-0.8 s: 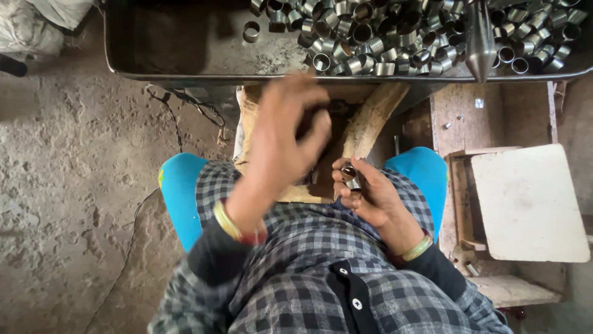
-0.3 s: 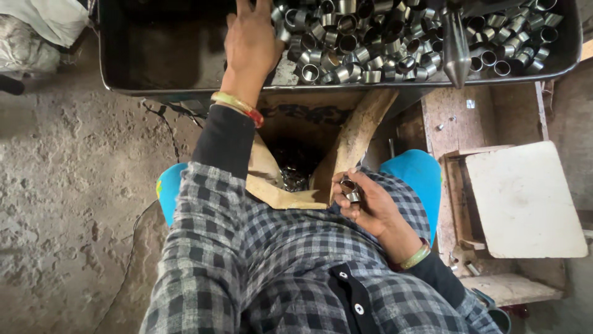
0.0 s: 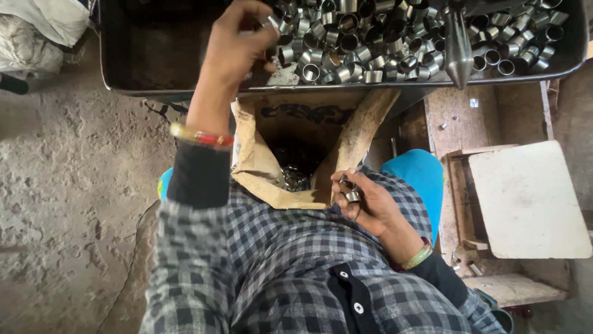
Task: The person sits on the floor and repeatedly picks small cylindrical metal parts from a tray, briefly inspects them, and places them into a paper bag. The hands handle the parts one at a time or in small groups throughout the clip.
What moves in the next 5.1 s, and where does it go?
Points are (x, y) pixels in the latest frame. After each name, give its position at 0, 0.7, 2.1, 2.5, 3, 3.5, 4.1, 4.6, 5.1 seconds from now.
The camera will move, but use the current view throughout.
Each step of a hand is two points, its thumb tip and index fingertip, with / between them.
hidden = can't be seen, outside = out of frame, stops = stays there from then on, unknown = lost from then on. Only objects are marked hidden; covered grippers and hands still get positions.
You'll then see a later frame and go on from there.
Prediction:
bunch of shiny metal rings: (349, 189) (365, 156) (381, 176) (376, 176) (369, 174) (352, 176) hidden hidden hidden
bunch of shiny metal rings: (268, 33) (306, 156) hidden hidden hidden hidden hidden hidden hidden
bunch of shiny metal rings: hidden hidden (259, 28) (247, 28) (308, 151) (314, 169) hidden hidden hidden
left hand: (271, 39)/(268, 19) (283, 140)/(301, 136) (270, 72)/(271, 42) (243, 23)/(236, 4) (289, 143)/(301, 124) (298, 157)/(311, 148) (314, 100)/(302, 82) (306, 80)/(301, 47) (271, 36)/(269, 25)
right hand: (353, 171)/(337, 178) (369, 143)/(355, 134) (392, 157)/(371, 160) (385, 158)/(365, 161) (373, 160)/(356, 155) (330, 182)/(332, 153) (449, 121)/(450, 109) (349, 97)/(378, 47) (358, 68)/(378, 52)

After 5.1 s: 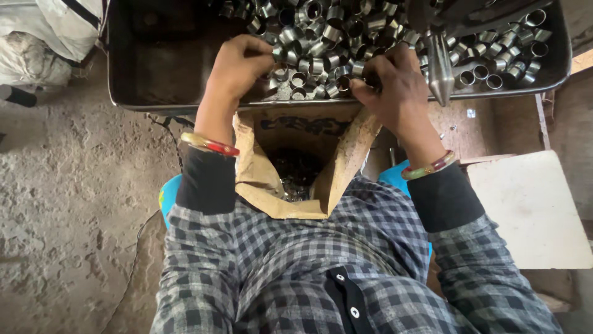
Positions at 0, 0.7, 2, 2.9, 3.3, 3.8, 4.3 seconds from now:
bunch of shiny metal rings: (371, 79) (385, 58) (363, 189) (312, 204) (320, 202) (330, 202) (324, 206)
single shiny metal ring: hidden hidden hidden (321, 196) (335, 193) (421, 169) hidden
left hand: (268, 57)/(266, 46) (262, 70)/(269, 57) (300, 172)/(296, 171) (308, 172)/(324, 173) (310, 177)/(326, 179) (324, 190)/(335, 185) (321, 193)/(330, 188)
right hand: (351, 86)/(370, 70) (381, 61)/(396, 51) (370, 181)/(355, 173) (327, 211)/(328, 202) (344, 203)/(339, 195) (426, 189)/(430, 188) outside

